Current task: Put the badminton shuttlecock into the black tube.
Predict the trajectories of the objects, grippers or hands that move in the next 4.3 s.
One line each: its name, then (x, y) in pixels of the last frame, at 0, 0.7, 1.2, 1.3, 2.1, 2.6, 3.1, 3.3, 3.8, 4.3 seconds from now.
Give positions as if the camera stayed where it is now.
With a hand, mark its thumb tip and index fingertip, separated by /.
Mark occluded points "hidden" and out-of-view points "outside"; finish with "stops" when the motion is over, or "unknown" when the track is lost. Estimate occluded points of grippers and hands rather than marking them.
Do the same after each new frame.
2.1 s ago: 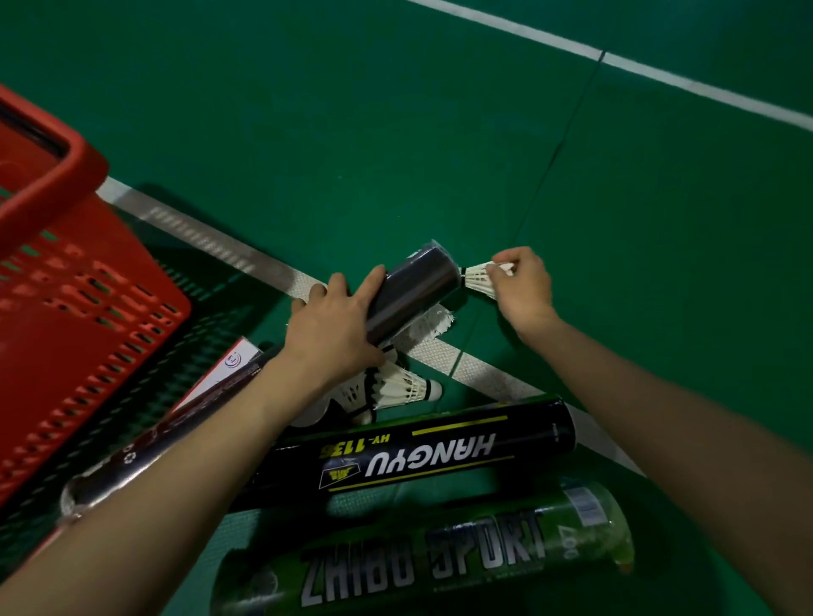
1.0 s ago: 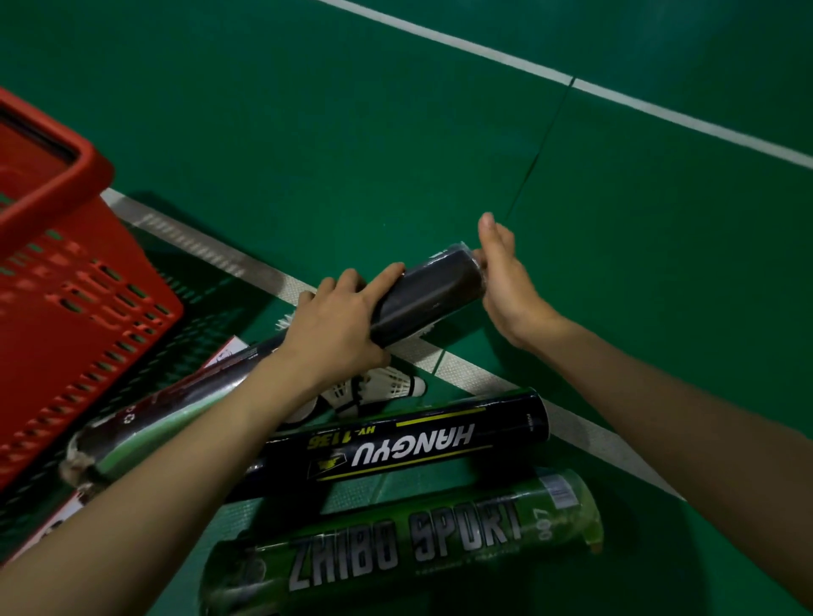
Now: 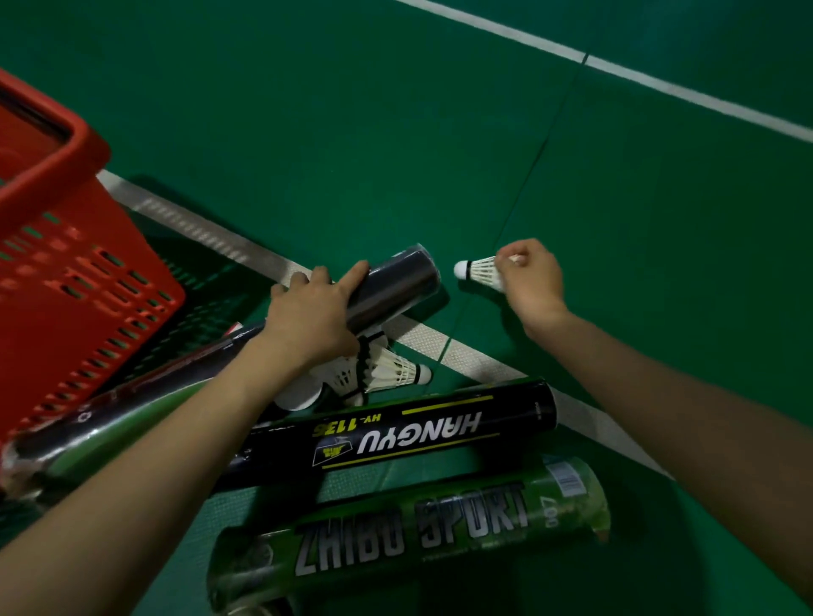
black and green tube: (235, 366) (279, 367) (224, 379) (222, 381) (275, 370) (265, 363) (201, 364) (197, 366) (223, 372) (238, 364)
white shuttlecock: (394, 371) (394, 371) (394, 371) (390, 376) (493, 252) hidden hidden hidden hidden hidden
white shuttlecock: (373, 334) (373, 334) (373, 334) (373, 334) (373, 334) (373, 334) (373, 334) (365, 319) (443, 270) (444, 238)
left hand: (358, 337)/(364, 251) (398, 351)/(414, 256) (344, 344)/(339, 257) (343, 347)/(337, 258) (389, 357)/(392, 257) (380, 346)/(379, 249) (322, 333)/(311, 239) (314, 330)/(302, 240) (338, 343)/(332, 249) (360, 337)/(356, 235)
right hand: (503, 253)/(498, 251) (485, 230)/(475, 228) (381, 374)/(374, 343) (383, 391)/(371, 364) (504, 235)/(517, 248) (464, 200)/(457, 208) (393, 289)/(398, 277) (365, 327)/(366, 279) (455, 244)/(458, 251) (456, 200)/(445, 209)

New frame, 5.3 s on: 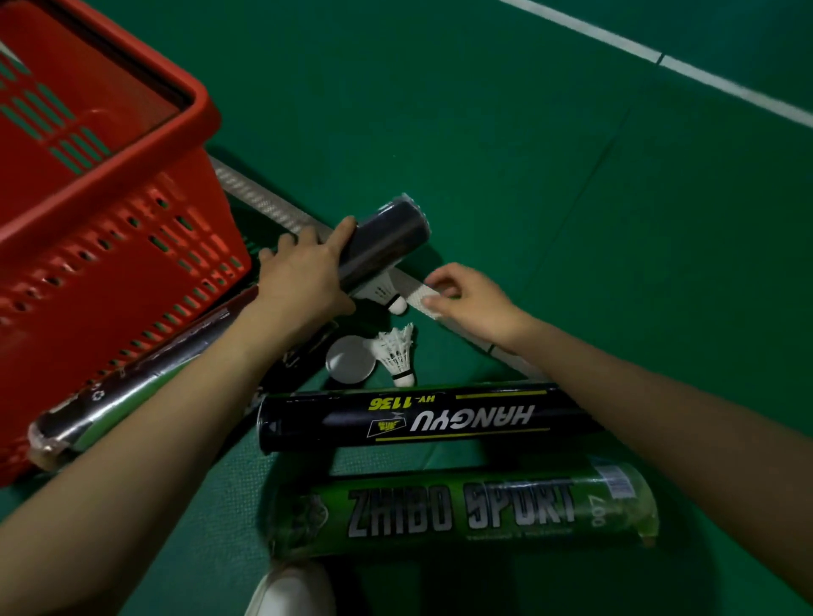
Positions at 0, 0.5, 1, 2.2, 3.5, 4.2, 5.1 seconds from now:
black and green tube: (241, 328) (257, 339) (295, 333) (228, 325) (382, 350) (353, 344) (227, 334)
white shuttlecock: (396, 354) (442, 331) (512, 223) (373, 183) hidden hidden hidden
white shuttlecock: (382, 292) (382, 292) hidden (374, 278) (652, 266) hidden hidden
left hand: (351, 303)/(350, 211) (366, 323)/(369, 232) (399, 327)/(412, 229) (328, 291)/(314, 200) (474, 352)/(491, 248) (455, 341)/(463, 239) (342, 313)/(340, 221)
right hand: (420, 298)/(421, 280) (445, 319)/(453, 318) (528, 213)/(526, 204) (381, 282)/(381, 239) (622, 201)/(564, 236) (564, 201)/(525, 213) (363, 354)/(354, 334)

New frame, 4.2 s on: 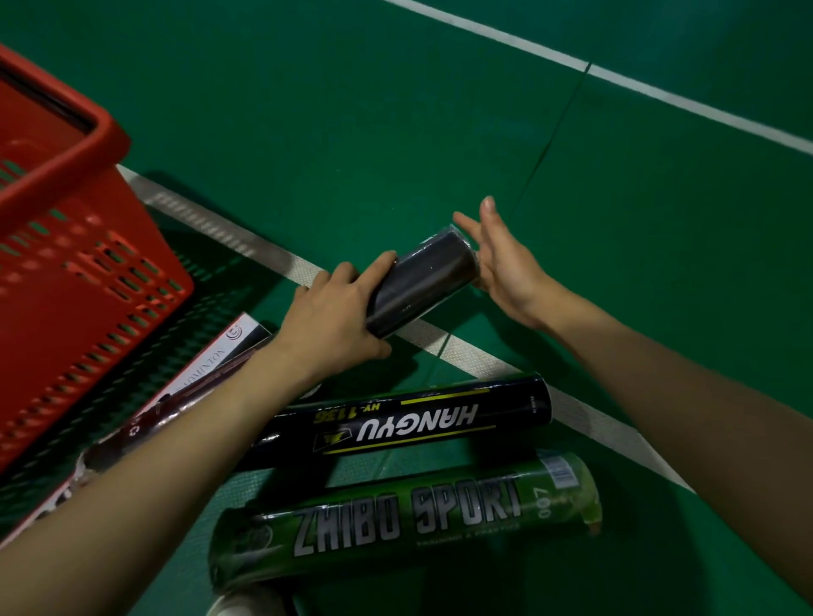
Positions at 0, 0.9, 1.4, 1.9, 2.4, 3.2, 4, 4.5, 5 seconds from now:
black and green tube: (286, 356) (157, 356) (187, 360) (313, 341) (337, 346) (288, 347) (335, 338) stops
round white tube cap: hidden (297, 374) (388, 320) (478, 303) (477, 300) (476, 296) (531, 254) (537, 248) hidden
left hand: (391, 345)/(391, 244) (280, 326)/(272, 234) (302, 332)/(297, 239) (412, 340)/(423, 239) (440, 352)/(463, 256) (392, 333)/(399, 246) (430, 341)/(442, 234) (436, 350)/(453, 240) (434, 336)/(451, 225)
right hand: (480, 202)/(455, 216) (307, 366)/(298, 347) (397, 331)/(396, 316) (465, 265)/(486, 244) (503, 288)/(514, 262) (473, 298)/(476, 298) (538, 197)/(494, 215) (540, 190)/(481, 219) (512, 184)/(479, 180)

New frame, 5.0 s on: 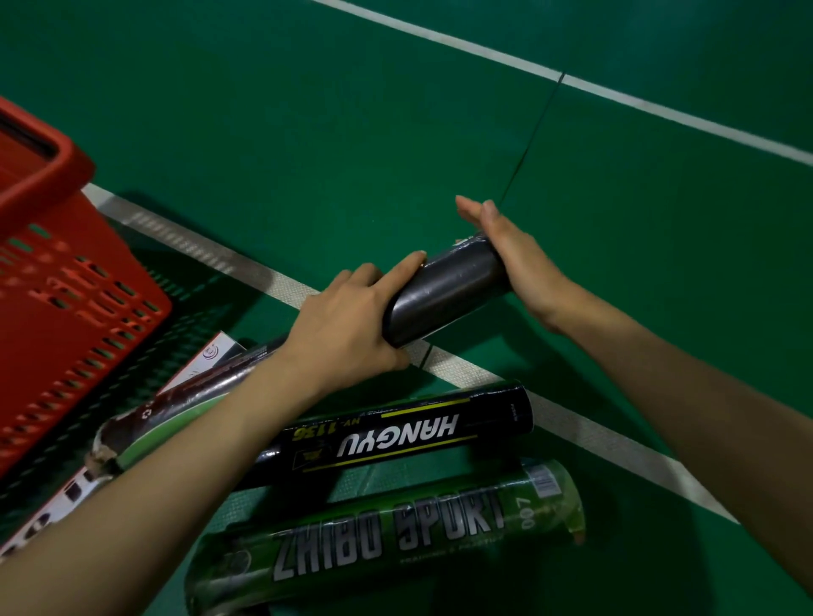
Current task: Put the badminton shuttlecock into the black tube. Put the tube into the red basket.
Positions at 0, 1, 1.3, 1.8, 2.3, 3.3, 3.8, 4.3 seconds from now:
black and green tube: (309, 356) (380, 298) (464, 339) (569, 347) (436, 295) (459, 424) (469, 500) (437, 489)
black HANGYU tube: (373, 436) (373, 436) (373, 436) (373, 436) (373, 436) (322, 450) (340, 455) (319, 438)
left hand: (410, 351)/(423, 240) (435, 328)/(435, 244) (549, 332)/(503, 280) (624, 367)/(568, 328) (451, 315)/(433, 258) (339, 483)/(361, 396) (366, 471)/(360, 391) (339, 466)/(334, 396)
right hand: (479, 200)/(450, 194) (535, 181)/(532, 200) (547, 229)/(572, 253) (607, 229)/(608, 251) (421, 197)/(465, 237) (428, 372)/(474, 369) (444, 447)/(505, 440) (404, 460)/(501, 438)

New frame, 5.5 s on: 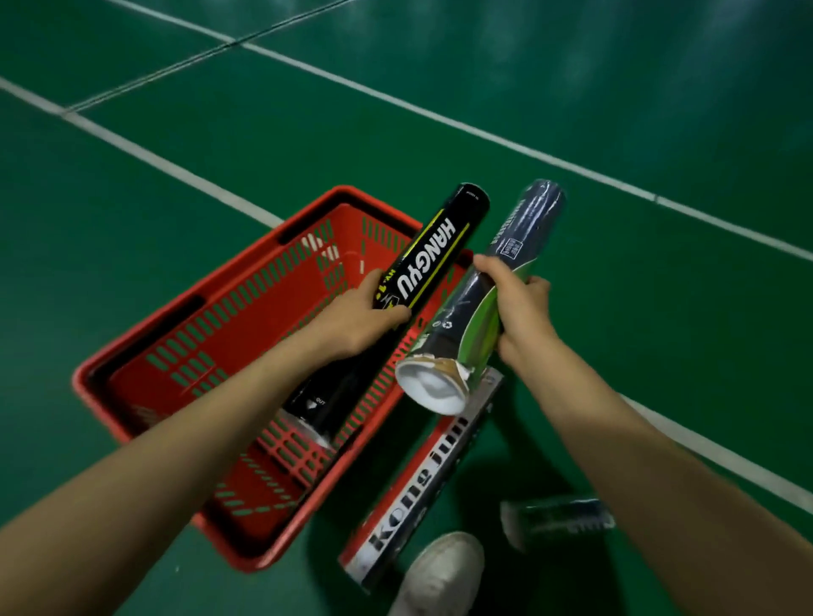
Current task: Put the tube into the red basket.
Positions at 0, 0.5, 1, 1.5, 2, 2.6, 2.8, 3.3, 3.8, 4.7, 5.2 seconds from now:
black and green tube: (489, 290) (385, 299) (355, 292) (343, 299) (284, 369) (329, 394) (324, 407) (271, 418) stops
black HANGYU tube: (387, 311) (286, 356) (263, 349) (261, 356) stops
green ZHIBO SPORT tube: (610, 518) (610, 518) (610, 518) (610, 518) (610, 518) (610, 518) (610, 518) (610, 518) (614, 498) (619, 368) (512, 299)
red, white and black Kongjun tube: (426, 480) (426, 480) (426, 480) (426, 480) (426, 480) (426, 480) (426, 480) (423, 471) (412, 463) (480, 399) (365, 355)
left hand: (408, 309)/(390, 271) (304, 365)/(288, 316) (273, 354)/(274, 316) (378, 369)/(364, 308) (303, 426)/(288, 349) (331, 403)/(330, 391) (368, 356)/(375, 337) (476, 448)/(482, 408) (443, 480)/(426, 411) (509, 420)/(503, 336) (412, 351)/(384, 276)
right hand: (469, 260)/(506, 274) (390, 279)/(439, 280) (364, 298)/(425, 291) (353, 300)/(420, 284) (354, 355)/(344, 319) (371, 348)/(371, 325) (416, 335)/(414, 301) (570, 456)/(605, 434) (560, 475)/(632, 514) (584, 363)/(644, 359) (470, 299)/(538, 273)

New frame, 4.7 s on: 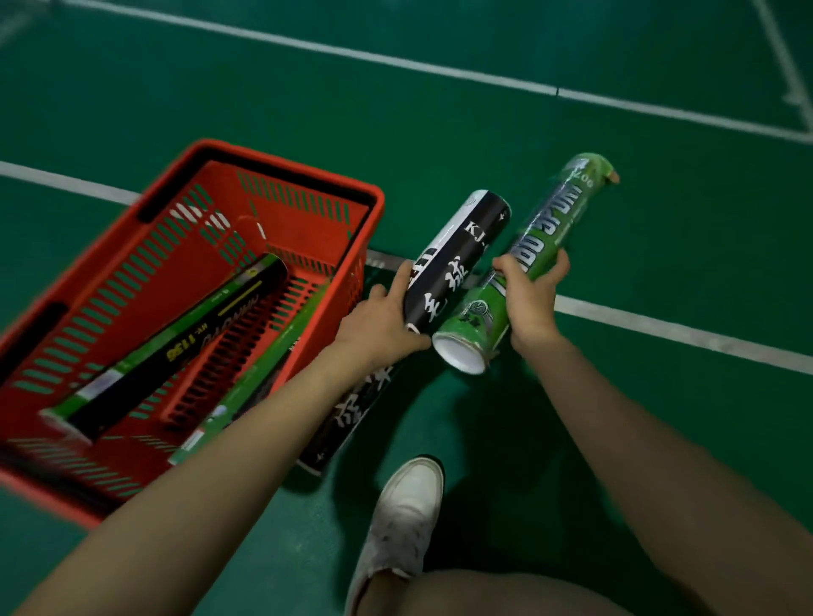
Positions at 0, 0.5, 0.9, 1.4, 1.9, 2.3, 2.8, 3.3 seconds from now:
green ZHIBO SPORT tube: (528, 260) (277, 203) (196, 210) (161, 249) (152, 248) (129, 278) (141, 340) (155, 346)
red, white and black Kongjun tube: (400, 328) (247, 315) (157, 323) (124, 324) (186, 381) stops
left hand: (430, 340)/(408, 258) (305, 296)/(258, 223) (205, 336)/(168, 273) (184, 318)/(164, 263) (209, 280)/(230, 280) (186, 339)/(168, 284) (209, 377)/(191, 318) (233, 364)/(219, 339)
right hand: (489, 263)/(550, 246) (344, 223)/(420, 180) (252, 226)/(322, 178) (240, 257)/(304, 208) (231, 243)/(289, 210) (193, 280)/(227, 214) (239, 344)/(232, 302) (258, 326)/(274, 308)

